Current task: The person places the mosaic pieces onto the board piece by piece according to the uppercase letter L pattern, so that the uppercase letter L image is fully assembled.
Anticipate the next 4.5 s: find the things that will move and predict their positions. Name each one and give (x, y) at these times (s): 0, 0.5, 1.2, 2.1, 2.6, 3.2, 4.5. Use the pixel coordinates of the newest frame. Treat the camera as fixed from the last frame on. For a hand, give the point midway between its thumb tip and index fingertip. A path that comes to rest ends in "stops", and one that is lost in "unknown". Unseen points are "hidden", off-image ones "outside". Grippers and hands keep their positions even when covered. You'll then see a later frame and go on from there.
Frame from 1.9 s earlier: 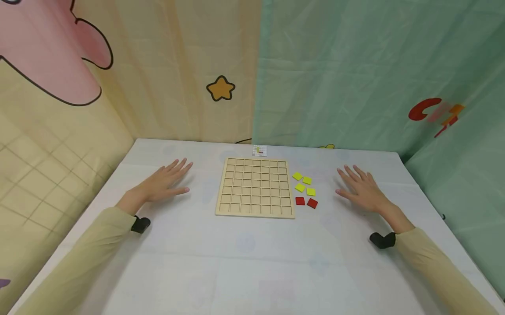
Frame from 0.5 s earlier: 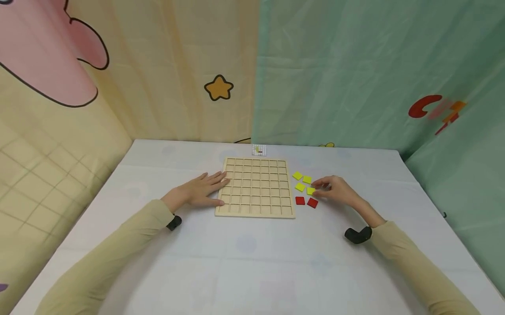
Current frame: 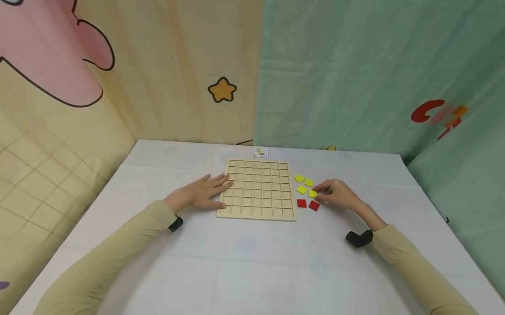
yellow square tile: (312, 193) (312, 193) (306, 185) (274, 175) (257, 170) (251, 168) (249, 171)
right hand: (313, 196) (313, 195) (307, 187) (273, 177) (256, 171) (250, 169) (255, 167)

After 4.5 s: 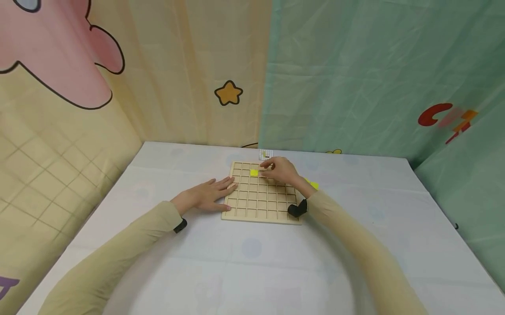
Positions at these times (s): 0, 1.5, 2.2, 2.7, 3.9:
yellow square tile: (315, 186) (314, 186) (310, 181) (290, 173) (253, 180)
right hand: (260, 170) (314, 187) (311, 182) (289, 175) (252, 181)

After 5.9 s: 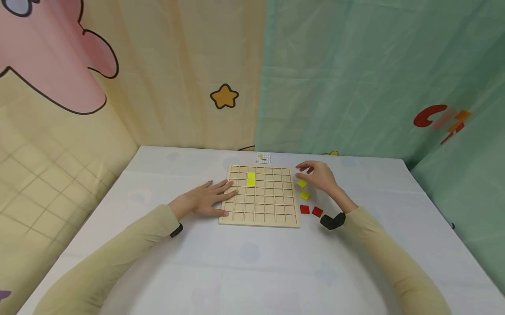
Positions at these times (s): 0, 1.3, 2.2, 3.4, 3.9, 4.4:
yellow square tile: (301, 184) (303, 184) (280, 175) (251, 188) stops
right hand: (295, 172) (304, 186) (280, 177) (251, 189) stops

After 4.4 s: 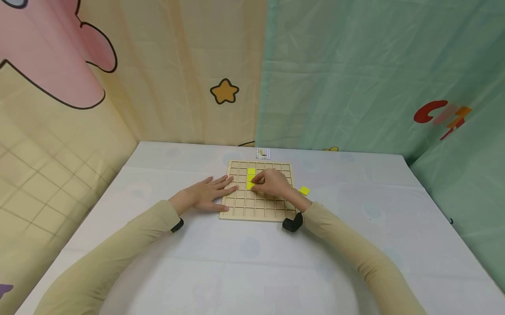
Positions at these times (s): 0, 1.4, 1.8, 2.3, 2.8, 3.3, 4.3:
yellow square tile: (305, 190) (305, 190) (305, 190) (305, 190) (305, 191) (304, 189) (275, 182)
right hand: (249, 186) (299, 175) (308, 185) (306, 193) (306, 194) (305, 191) (275, 184)

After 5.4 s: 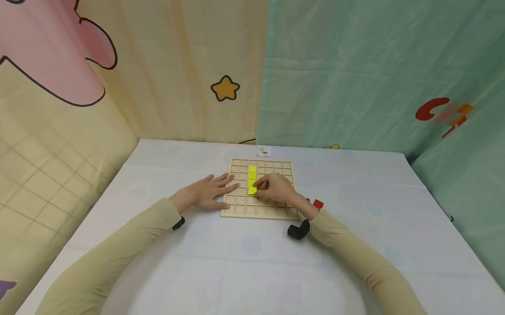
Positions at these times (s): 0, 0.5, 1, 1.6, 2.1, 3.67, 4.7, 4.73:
red square tile: (308, 199) (308, 199) (308, 199) (308, 199) (308, 199) (305, 202) (293, 193) (291, 192)
right hand: (252, 191) (251, 192) (250, 192) (263, 181) (287, 179) (307, 204) (293, 195) (292, 195)

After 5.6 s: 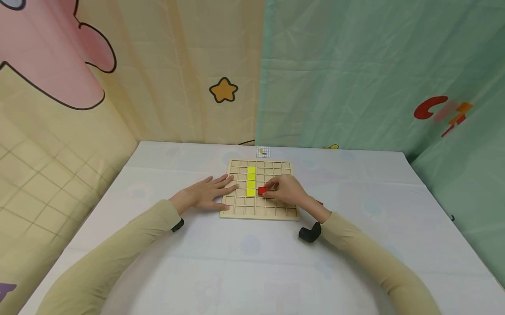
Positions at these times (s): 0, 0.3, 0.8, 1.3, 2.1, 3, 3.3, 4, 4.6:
red square tile: (320, 203) (320, 203) (320, 203) (320, 203) (320, 203) (318, 204) (318, 204) (307, 196) hidden
right hand: (262, 193) (260, 193) (260, 194) (266, 190) (302, 193) (319, 207) (319, 207) (308, 199) unknown

